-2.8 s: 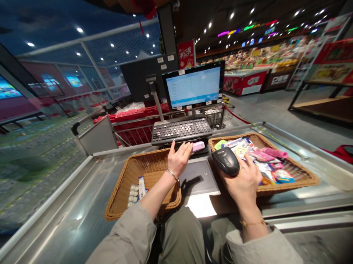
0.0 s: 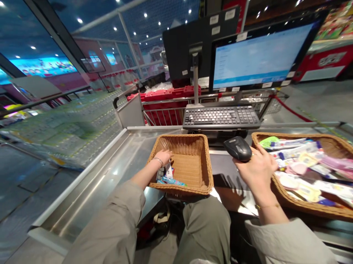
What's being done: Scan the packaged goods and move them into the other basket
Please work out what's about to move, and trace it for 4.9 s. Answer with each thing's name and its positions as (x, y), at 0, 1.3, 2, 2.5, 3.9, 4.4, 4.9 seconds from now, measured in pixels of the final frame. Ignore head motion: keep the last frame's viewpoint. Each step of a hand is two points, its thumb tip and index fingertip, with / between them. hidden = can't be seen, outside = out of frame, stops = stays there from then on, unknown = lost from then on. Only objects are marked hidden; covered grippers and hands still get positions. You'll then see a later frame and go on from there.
black handheld barcode scanner: (238, 149) (239, 151) (238, 153) (235, 154) (233, 156) (255, 155) (285, 157)
white stick pack with blue ends: (168, 169) (182, 157) (196, 139) (204, 138) (216, 137) (225, 135) (249, 133)
left hand: (169, 161)/(174, 158) (172, 154)/(176, 152) (184, 143)/(189, 139) (189, 142)/(194, 138) (198, 141)/(204, 137) (206, 139)/(213, 135) (226, 138)/(232, 133)
right hand: (237, 157)/(240, 150) (238, 159)/(241, 154) (239, 160)/(241, 152) (237, 161)/(237, 152) (235, 162)/(236, 155) (256, 163)/(258, 155) (280, 164)/(288, 157)

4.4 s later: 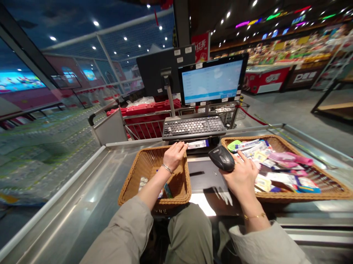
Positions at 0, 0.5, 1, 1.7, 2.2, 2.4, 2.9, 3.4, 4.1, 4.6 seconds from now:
black handheld barcode scanner: (222, 158) (241, 158) (273, 159) (297, 165) (280, 161) (262, 159) (225, 158) (220, 160) (221, 160) (215, 161)
white stick pack with blue ends: (196, 144) (213, 141) (239, 139) (260, 141) (256, 143) hidden hidden hidden hidden hidden
blue and green candy tube: (168, 191) (168, 191) (168, 191) (168, 191) (168, 191) (168, 191) (168, 191) (168, 191) (171, 183) (171, 158)
left hand: (182, 149)/(188, 145) (198, 146)/(203, 142) (222, 146)/(225, 140) (254, 148)/(251, 138) (228, 163)/(227, 147) (205, 164)/(205, 151) (167, 169)/(171, 160) (166, 184)/(168, 186) (167, 177)/(167, 180) (163, 161)/(168, 156)
right hand: (223, 166)/(224, 159) (239, 164)/(244, 157) (264, 164)/(277, 160) (284, 168)/(301, 166) (269, 166)/(280, 162) (253, 164)/(261, 162) (221, 166)/(226, 163) (217, 168)/(222, 163) (218, 168)/(222, 164) (215, 169)/(217, 164)

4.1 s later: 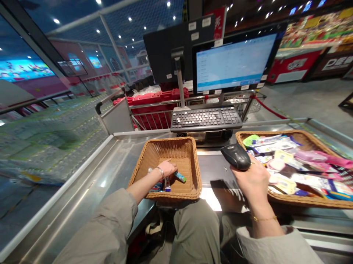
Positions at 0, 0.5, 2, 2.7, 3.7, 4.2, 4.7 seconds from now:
black handheld barcode scanner: (236, 156) (229, 157) (221, 161) (223, 161) (265, 162) (301, 165) outside
blue and green candy tube: (179, 176) (181, 151) (194, 145) (196, 143) (221, 139) (242, 137) (273, 147)
left hand: (174, 169)/(174, 172) (171, 154)/(176, 148) (183, 151)/(190, 142) (184, 150)/(191, 142) (210, 145)/(220, 138) (236, 145)/(245, 136) (276, 152)/(281, 147)
right hand: (233, 165)/(237, 160) (229, 166)/(231, 160) (224, 168)/(222, 161) (225, 167)/(225, 160) (263, 169)/(268, 159) (290, 171)/(302, 164) (331, 179)/outside

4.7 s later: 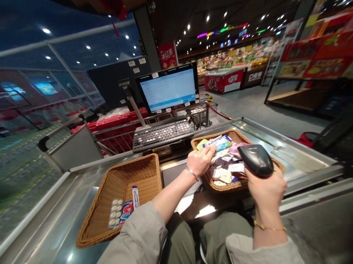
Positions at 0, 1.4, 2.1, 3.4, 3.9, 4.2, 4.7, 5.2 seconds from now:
black handheld barcode scanner: (255, 160) (220, 162) (172, 174) (176, 173) (176, 173) (177, 173) stops
blue and green candy tube: (222, 147) (261, 165) stops
white stick pack with blue ends: (136, 197) (136, 197) hidden (147, 189) (143, 189) (141, 187) (139, 190) (147, 186)
left hand: (212, 154)/(215, 148) (162, 173)/(163, 167) unknown
right hand: (244, 165)/(259, 157) (212, 169)/(221, 158) (171, 184)/(172, 175) (175, 182)/(177, 174) (175, 182)/(177, 174) (177, 181)/(178, 172) stops

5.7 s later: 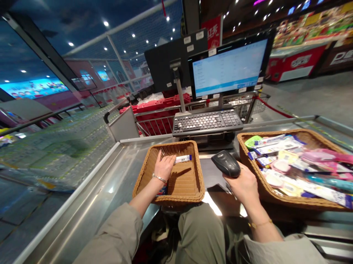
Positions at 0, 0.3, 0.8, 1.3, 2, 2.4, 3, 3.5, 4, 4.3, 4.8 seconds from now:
black handheld barcode scanner: (226, 164) (226, 164) (225, 165) (226, 165) (226, 165) (227, 166) (242, 164) (272, 163) (307, 167) (339, 172) (334, 172)
white stick pack with blue ends: (182, 158) (184, 152) (200, 146) (207, 146) (208, 145) (210, 145) (219, 142) (240, 138) (271, 136) (287, 135) (277, 147)
left hand: (172, 162)/(177, 157) (175, 156)/(179, 150) (187, 151)/(193, 144) (194, 150)/(200, 143) (195, 150)/(201, 143) (196, 148)/(202, 142) (207, 147)/(211, 140) (227, 143)/(230, 134) (252, 139)/(258, 131) (269, 140)/(273, 133) (266, 148)/(264, 133)
right hand: (226, 173)/(226, 164) (226, 173)/(227, 165) (227, 172)/(228, 162) (228, 172)/(229, 162) (227, 172)/(229, 162) (228, 172)/(229, 163) (242, 171)/(245, 162) (265, 169)/(277, 158) (293, 172)/(317, 164) (312, 173)/(342, 173) (312, 173)/(338, 174)

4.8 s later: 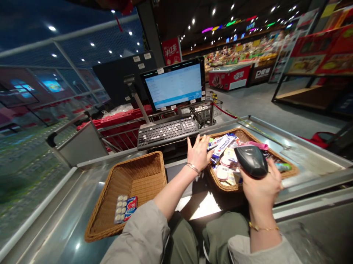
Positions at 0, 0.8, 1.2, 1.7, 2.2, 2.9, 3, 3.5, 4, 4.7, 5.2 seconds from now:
black handheld barcode scanner: (251, 161) (196, 167) (179, 173) (179, 174) (179, 174) (180, 173) (179, 174) (175, 176) stops
red and blue flat candy pack: (131, 205) (131, 205) (131, 205) (130, 214) (127, 211) (141, 173) (143, 171) (151, 163) stops
left hand: (213, 150)/(210, 137) (156, 178)/(154, 166) (136, 193)/(137, 183) (136, 214)/(136, 206) (124, 217)/(131, 205) (136, 176)/(139, 172) (137, 174)/(140, 170) (147, 168)/(150, 162) stops
right hand: (240, 165)/(254, 161) (192, 176)/(197, 168) (179, 182)/(181, 174) (178, 182)/(180, 175) (179, 183)/(181, 176) (181, 181)/(181, 175) (180, 182)/(180, 175) (176, 182)/(176, 175) (175, 183)/(175, 176) (175, 184)/(175, 177) (178, 182)/(177, 176)

